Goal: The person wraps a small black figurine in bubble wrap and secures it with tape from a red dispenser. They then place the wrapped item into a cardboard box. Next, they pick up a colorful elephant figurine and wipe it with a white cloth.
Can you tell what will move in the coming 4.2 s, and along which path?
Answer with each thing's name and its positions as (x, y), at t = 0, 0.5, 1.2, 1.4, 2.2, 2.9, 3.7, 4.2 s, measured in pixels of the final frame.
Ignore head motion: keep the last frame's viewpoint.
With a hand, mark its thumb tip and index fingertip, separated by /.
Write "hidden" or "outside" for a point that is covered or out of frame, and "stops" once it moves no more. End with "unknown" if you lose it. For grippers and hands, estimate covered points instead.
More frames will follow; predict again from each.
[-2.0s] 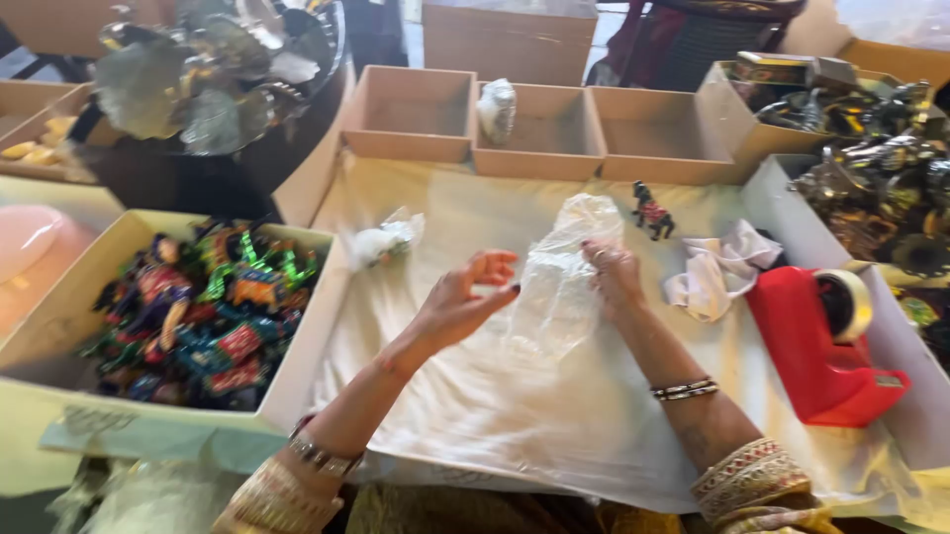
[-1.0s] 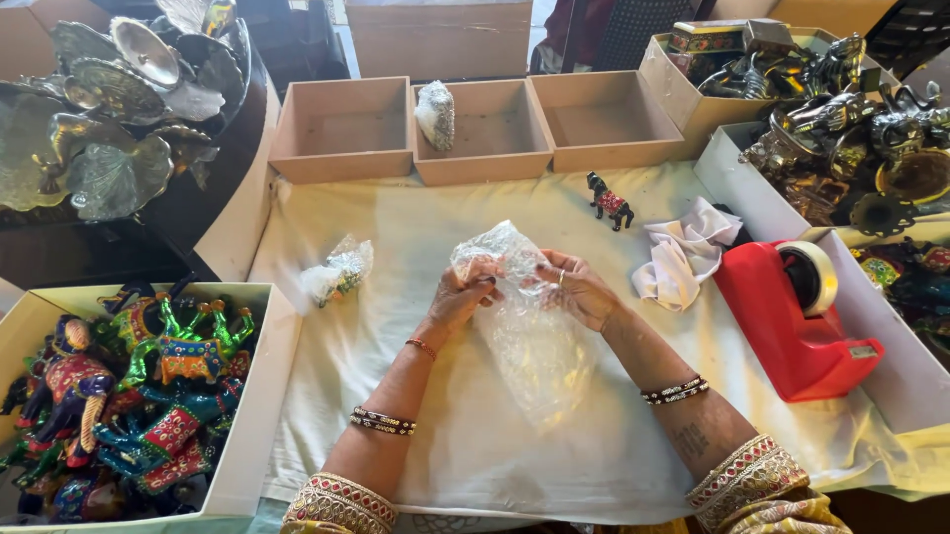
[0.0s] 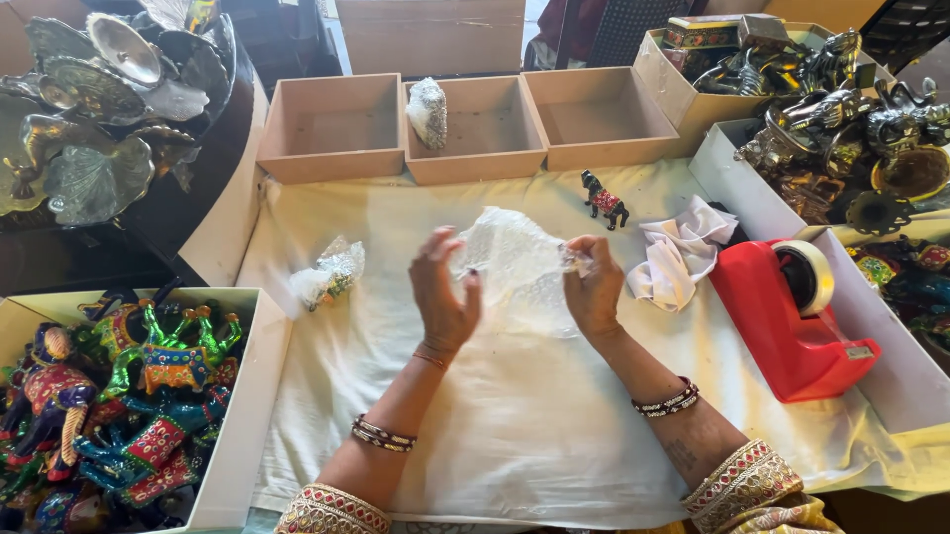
clear bubble wrap sheet: (517, 270) (511, 288) (510, 286) (513, 282) (490, 251) (509, 264) (524, 272) (509, 280)
left hand: (468, 268)/(459, 240) (490, 261)/(478, 271) (503, 269)/(493, 273) (499, 271)/(488, 274) (459, 247)/(473, 249) (488, 264)/(485, 243) (493, 295)/(486, 264) (461, 275)/(461, 248)
right hand: (572, 249)/(580, 246) (539, 265)/(548, 240) (523, 272)/(523, 265) (540, 264)/(541, 257) (523, 275)/(528, 251) (537, 268)/(531, 248) (505, 303)/(503, 270) (516, 288)/(522, 253)

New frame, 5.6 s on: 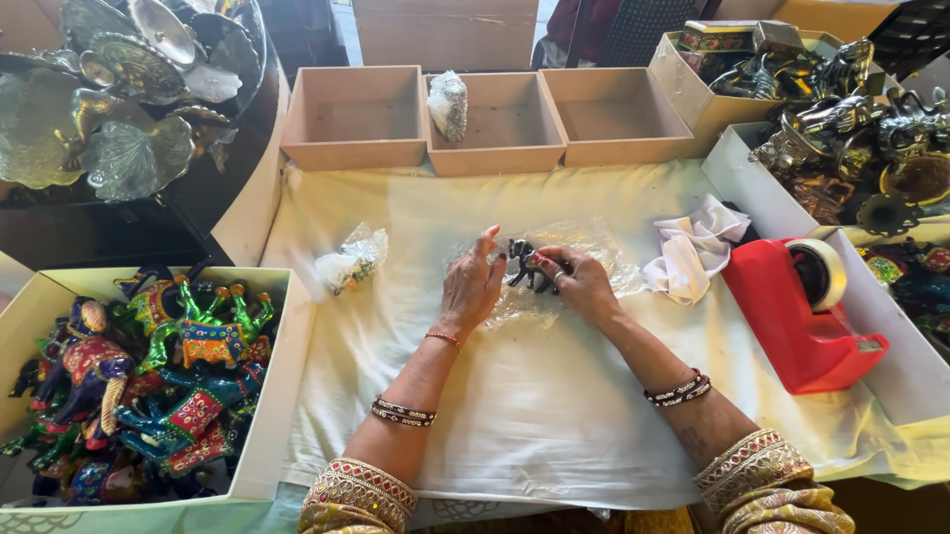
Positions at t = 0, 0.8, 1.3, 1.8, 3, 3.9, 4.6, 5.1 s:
clear bubble wrap sheet: (540, 273) (545, 271) (547, 266) (547, 261) (544, 253) (538, 281) (532, 273) (530, 271)
small black horse figurine: (534, 266) (534, 269) (532, 269) (540, 267) (528, 266) (561, 248) (529, 266) (531, 258)
left hand: (501, 260)/(495, 227) (493, 261)/(496, 244) (512, 282)/(514, 251) (519, 286)/(521, 275) (528, 320)/(532, 308) (507, 293)/(503, 281) (498, 265)/(490, 236) (493, 274)/(486, 229)
right hand: (540, 263)/(539, 250) (542, 264)/(541, 252) (550, 274)/(538, 255) (594, 245)/(629, 214) (545, 283)/(534, 258) (567, 259)/(569, 234) (540, 276)/(539, 252) (541, 267)/(542, 243)

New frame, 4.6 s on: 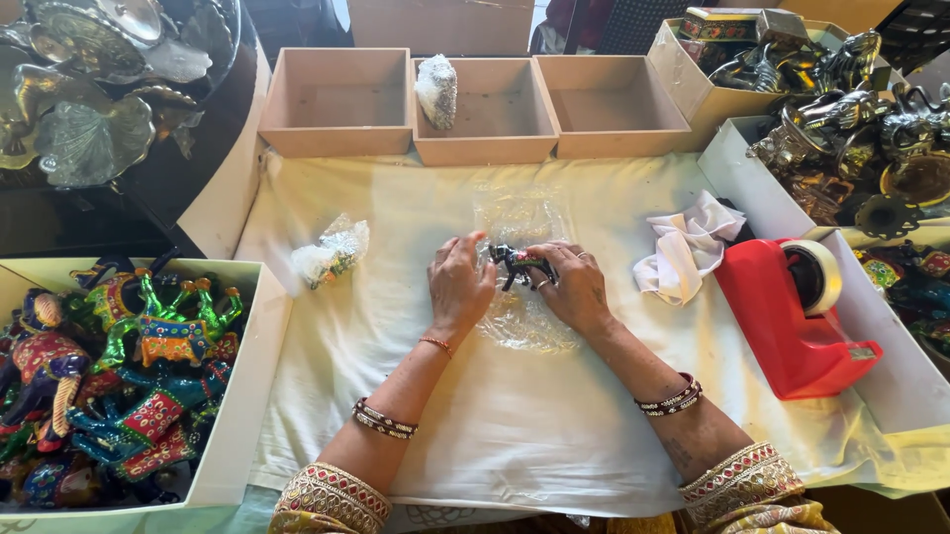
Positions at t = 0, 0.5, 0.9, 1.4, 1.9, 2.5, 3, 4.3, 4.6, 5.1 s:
clear bubble wrap sheet: (524, 271) (523, 269) (518, 256) (515, 252) (517, 274) (519, 282) (536, 302) (519, 309) (525, 308) (528, 314)
left hand: (489, 263)/(482, 232) (484, 272)/(477, 225) (541, 319)/(539, 310) (556, 320)/(554, 317) (478, 241)/(445, 217) (510, 236)/(517, 218) (500, 313)/(509, 308) (484, 282)/(472, 277) (496, 275)/(487, 274) (490, 281)/(503, 269)
right hand: (532, 275)/(532, 250) (533, 265)/(535, 241) (536, 262)/(538, 238) (527, 270)/(526, 248) (525, 268)/(524, 246) (554, 242)/(554, 228) (596, 228)/(579, 227) (527, 282)/(523, 258) (529, 285)/(526, 247) (529, 288)/(519, 259)

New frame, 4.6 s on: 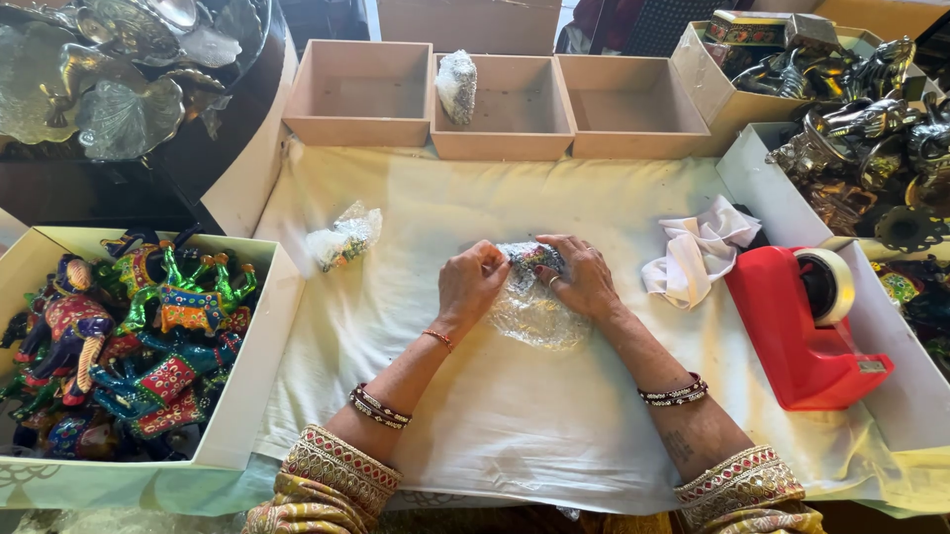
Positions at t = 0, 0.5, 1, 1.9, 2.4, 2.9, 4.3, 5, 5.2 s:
clear bubble wrap sheet: (534, 295) (537, 301) (537, 272) (534, 281) (529, 289) (498, 250) (523, 255) (511, 259) (515, 258)
small black horse figurine: (533, 263) (537, 268) (535, 253) (537, 245) (526, 255) (476, 224) (519, 250) (505, 251) (507, 255)
left hand: (508, 261)/(500, 261) (502, 266)/(515, 256) (529, 275)/(541, 271) (515, 245)/(513, 246) (528, 264)/(529, 247) (468, 223)/(473, 212) (527, 267)/(517, 248) (503, 264)/(498, 244) (505, 267)/(502, 248)
right hand: (541, 274)/(540, 236) (540, 277)/(532, 248) (552, 266)/(546, 233) (547, 256)/(559, 232) (543, 266)/(548, 237) (532, 284)/(542, 226) (533, 263)/(543, 262) (527, 268)/(521, 257) (526, 266)/(529, 264)

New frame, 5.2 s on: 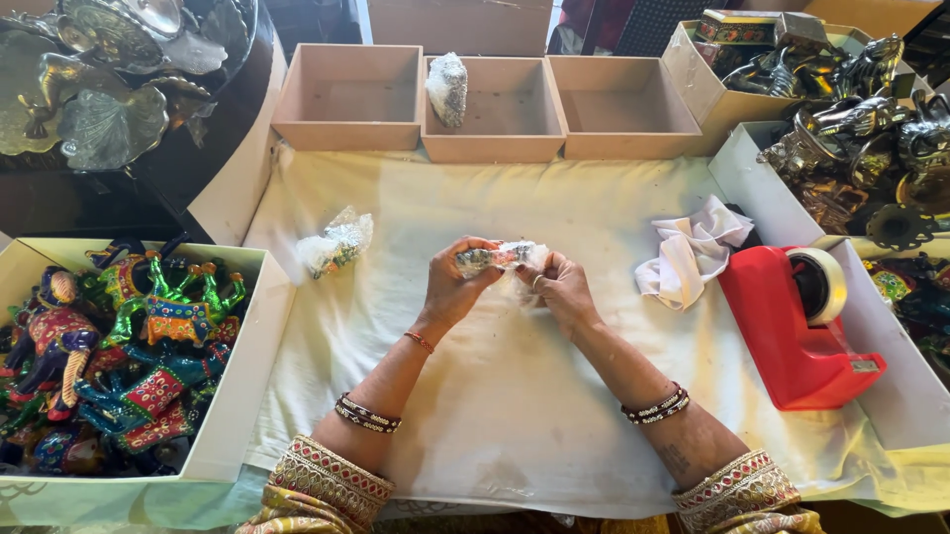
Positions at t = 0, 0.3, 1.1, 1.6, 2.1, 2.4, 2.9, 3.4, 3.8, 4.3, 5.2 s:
clear bubble wrap sheet: (508, 261) (518, 267) (498, 252) (503, 253) (512, 256) (501, 254) (498, 255) (500, 261) (500, 267) (499, 262) (481, 252)
small black horse figurine: (500, 258) (512, 264) (488, 251) (491, 255) (500, 256) (491, 254) (492, 256) (495, 260) (496, 264) (494, 259) (476, 251)
left hand: (498, 270)/(495, 251) (507, 280)/(513, 261) (491, 257)/(485, 244) (497, 261)/(491, 250) (503, 262)/(495, 249) (496, 258)/(489, 246) (507, 262)/(489, 248) (507, 268)/(489, 242) (512, 274)/(491, 251) (511, 264)/(484, 246) (479, 244)/(465, 233)
right hand: (520, 268)/(522, 266) (532, 271)/(520, 262) (543, 262)/(528, 255) (515, 274)/(521, 266) (562, 235)/(569, 227) (540, 255)/(543, 256) (523, 272)/(520, 263) (516, 278)/(531, 253) (518, 280)/(518, 257) (521, 275)/(522, 267) (547, 274)/(531, 258)

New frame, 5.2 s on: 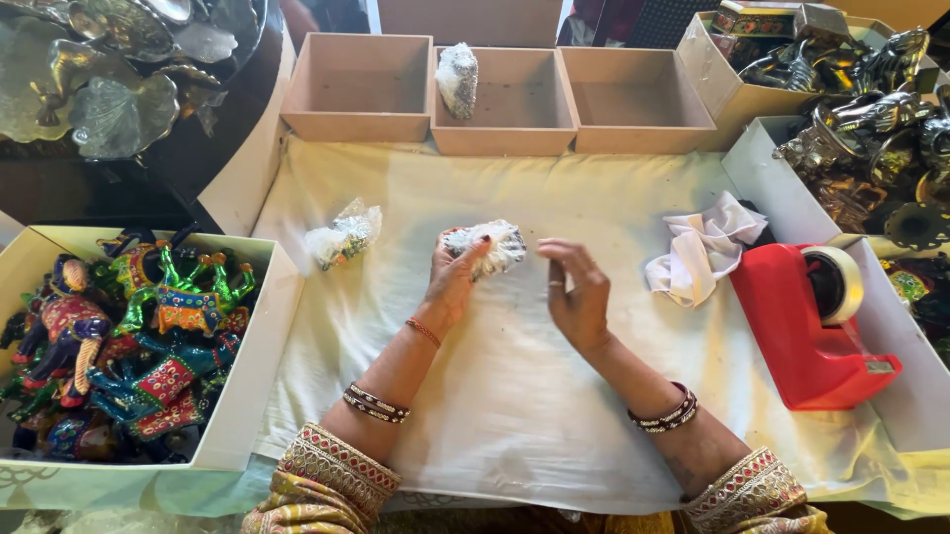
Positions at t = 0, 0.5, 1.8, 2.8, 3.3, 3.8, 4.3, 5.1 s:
clear bubble wrap sheet: (485, 246) (500, 254) (517, 267) stops
small black horse figurine: (481, 245) (495, 250) (513, 263) stops
left hand: (484, 238)/(470, 227) (501, 252)/(488, 237) (529, 278)/(506, 247) stops
right hand: (552, 269)/(536, 252) (526, 272)/(525, 265) (529, 282)/(528, 256) (546, 278)/(538, 251) (649, 269)/(651, 252) (916, 343)/(921, 340) (862, 330)/(855, 334) (883, 359)/(882, 357)

